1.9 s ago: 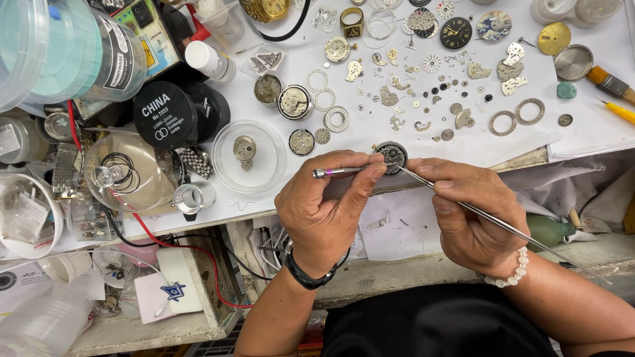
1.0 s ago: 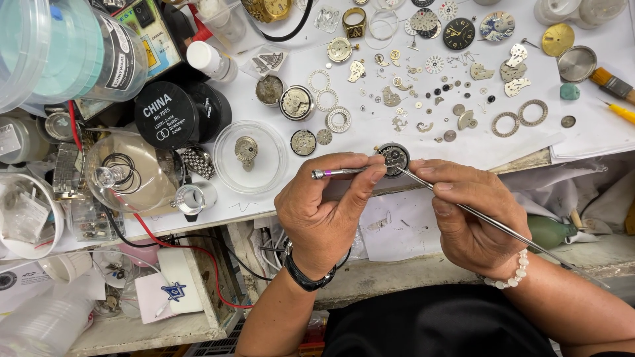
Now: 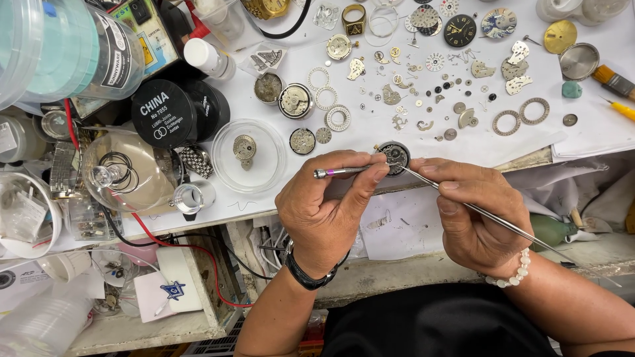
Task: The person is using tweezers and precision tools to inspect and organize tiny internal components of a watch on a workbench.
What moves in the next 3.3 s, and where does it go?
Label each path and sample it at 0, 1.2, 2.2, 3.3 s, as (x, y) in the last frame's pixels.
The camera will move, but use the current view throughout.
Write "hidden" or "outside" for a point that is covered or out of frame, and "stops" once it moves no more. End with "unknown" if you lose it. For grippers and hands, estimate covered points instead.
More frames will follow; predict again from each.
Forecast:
long metal tweezers: (508, 225) (509, 225) (486, 229) (483, 230)

